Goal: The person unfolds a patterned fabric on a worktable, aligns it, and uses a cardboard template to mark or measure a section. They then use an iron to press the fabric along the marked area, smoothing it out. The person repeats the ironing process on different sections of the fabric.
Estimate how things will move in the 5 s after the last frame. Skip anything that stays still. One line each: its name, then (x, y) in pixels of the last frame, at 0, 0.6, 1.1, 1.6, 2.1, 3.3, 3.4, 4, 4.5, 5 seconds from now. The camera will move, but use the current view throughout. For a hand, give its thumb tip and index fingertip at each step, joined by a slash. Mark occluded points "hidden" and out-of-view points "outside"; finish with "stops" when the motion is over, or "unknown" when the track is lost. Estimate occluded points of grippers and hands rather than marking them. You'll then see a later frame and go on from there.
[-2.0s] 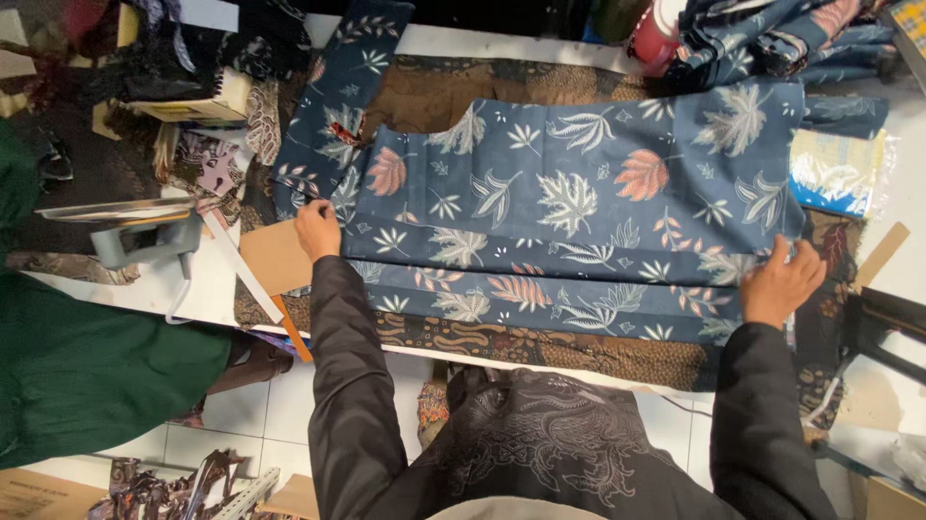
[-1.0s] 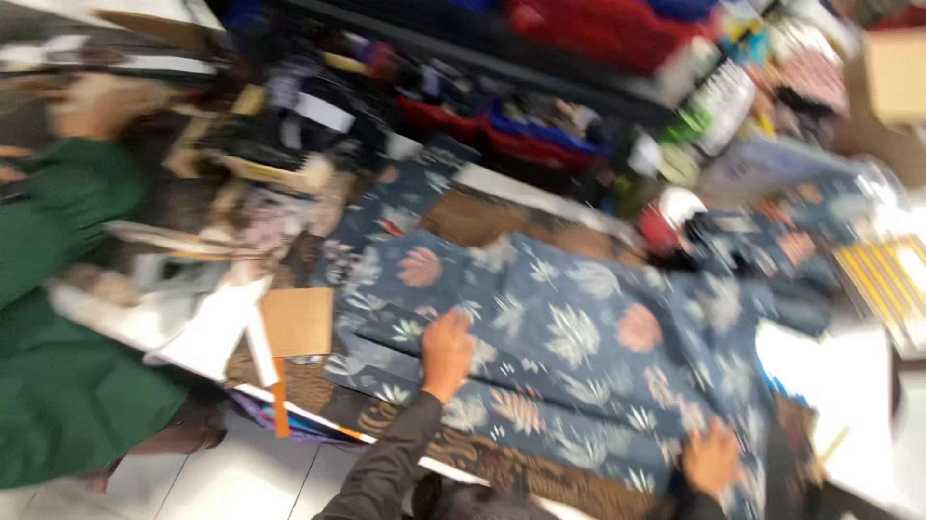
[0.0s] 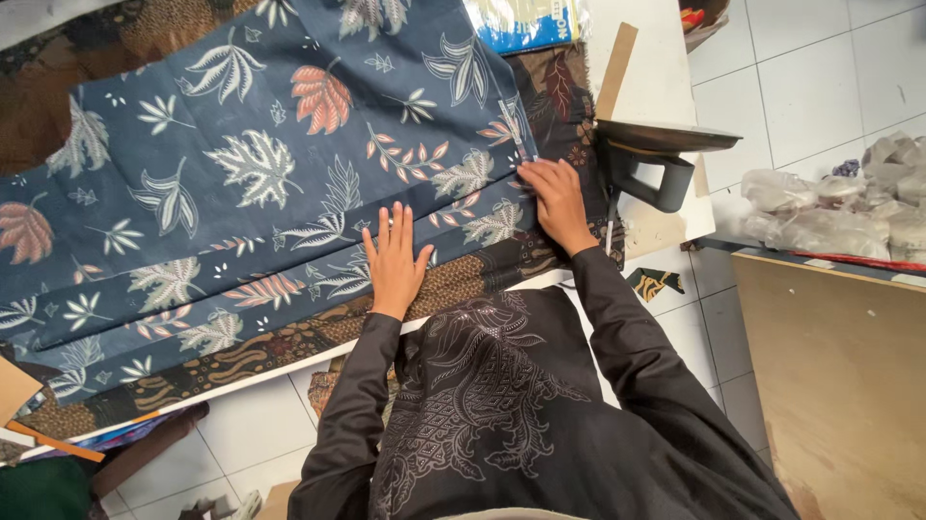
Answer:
blue leaf-patterned fabric: (258, 179) (261, 172) (269, 172) (274, 170) (266, 170) (274, 170) (273, 168) (261, 177) (267, 176) (271, 177)
silver iron with dark gray handle: (658, 153) (658, 153) (658, 153) (658, 153) (658, 153) (658, 153) (658, 153) (601, 147) (592, 150) (581, 145)
left hand: (430, 245)/(408, 209) (496, 218)/(486, 176) (479, 189)/(492, 166) (477, 185)/(480, 152) (467, 184)/(490, 151) (490, 186)/(500, 168) (489, 186)/(502, 170) (479, 182)/(511, 167) (481, 180)/(494, 150) (472, 188)/(466, 153)
right hand: (538, 192)/(519, 170) (554, 180)/(533, 158) (557, 183)/(531, 156) (536, 195)/(522, 166) (535, 194)/(521, 168) (631, 226)/(661, 217) (634, 219)/(673, 200) (597, 141)/(631, 130) (575, 158)/(601, 141) (559, 175)/(576, 149)

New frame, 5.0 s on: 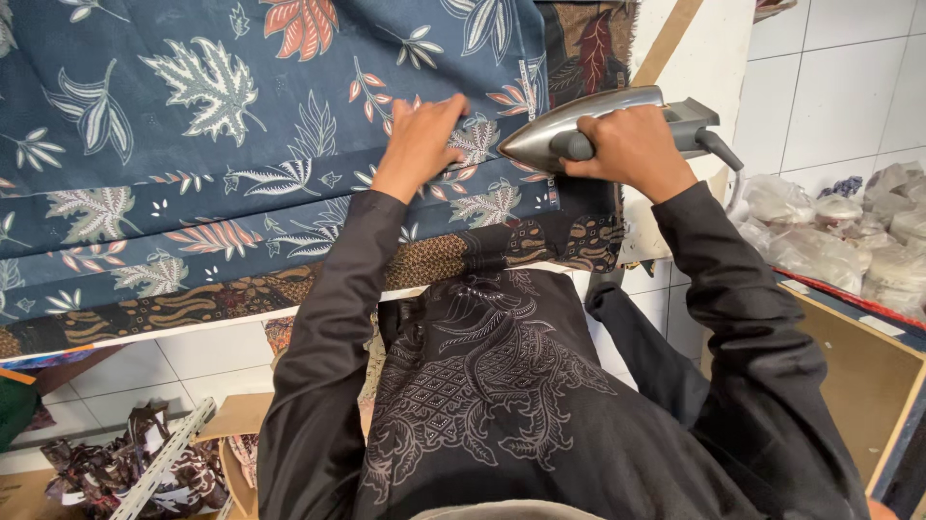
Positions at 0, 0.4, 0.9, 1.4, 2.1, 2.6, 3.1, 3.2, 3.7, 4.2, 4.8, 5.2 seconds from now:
blue leaf-patterned fabric: (210, 101) (208, 99) (212, 94) (209, 93) (214, 106) (237, 129) (240, 136) (242, 135) (242, 138) (237, 144) stops
silver iron with dark gray handle: (600, 134) (580, 136) (574, 134) (571, 133) (536, 139) (497, 147) (468, 151) (465, 150) (449, 153) (443, 151) (450, 155) (451, 155)
left hand: (463, 155)/(463, 114) (433, 160)/(423, 121) (443, 162)/(426, 129) (443, 164)/(425, 139) (363, 181)/(348, 155) (348, 183)/(330, 161) (351, 185)/(334, 165) (351, 187)/(334, 170) (353, 190)/(335, 173) (362, 182)/(341, 163) stops
right hand: (566, 162)/(594, 136) (549, 167)/(574, 138) (545, 167)/(568, 138) (541, 170)/(565, 138) (513, 174)/(536, 146) (484, 178)/(502, 148) (462, 183)/(478, 155) (460, 184)/(475, 155) (441, 182)/(456, 149) (438, 180)/(455, 149) (449, 187)/(463, 155) (449, 186)/(463, 153)

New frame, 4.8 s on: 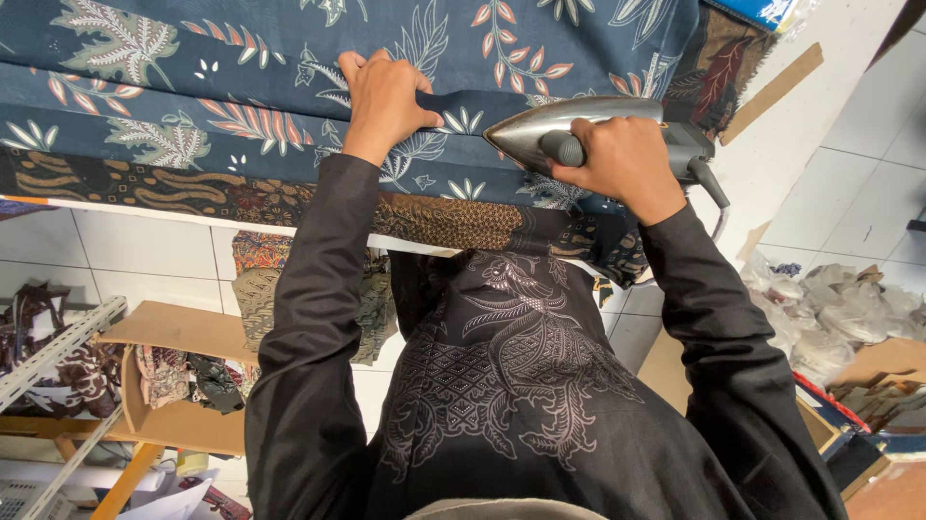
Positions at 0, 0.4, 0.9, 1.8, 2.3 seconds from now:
blue leaf-patterned fabric: (314, 26) (315, 28) (317, 30) (329, 36) (329, 40)
silver iron with dark gray handle: (587, 137) (586, 138) (577, 135) (568, 134) (569, 130)
left hand: (440, 124)/(425, 94) (441, 123)/(425, 95) (442, 128)/(427, 100) (446, 131)/(434, 110) (448, 131)/(436, 107)
right hand: (555, 166)/(581, 139) (554, 165)/(580, 138) (544, 161)/(572, 136) (534, 163)/(563, 135) (533, 164)/(562, 136)

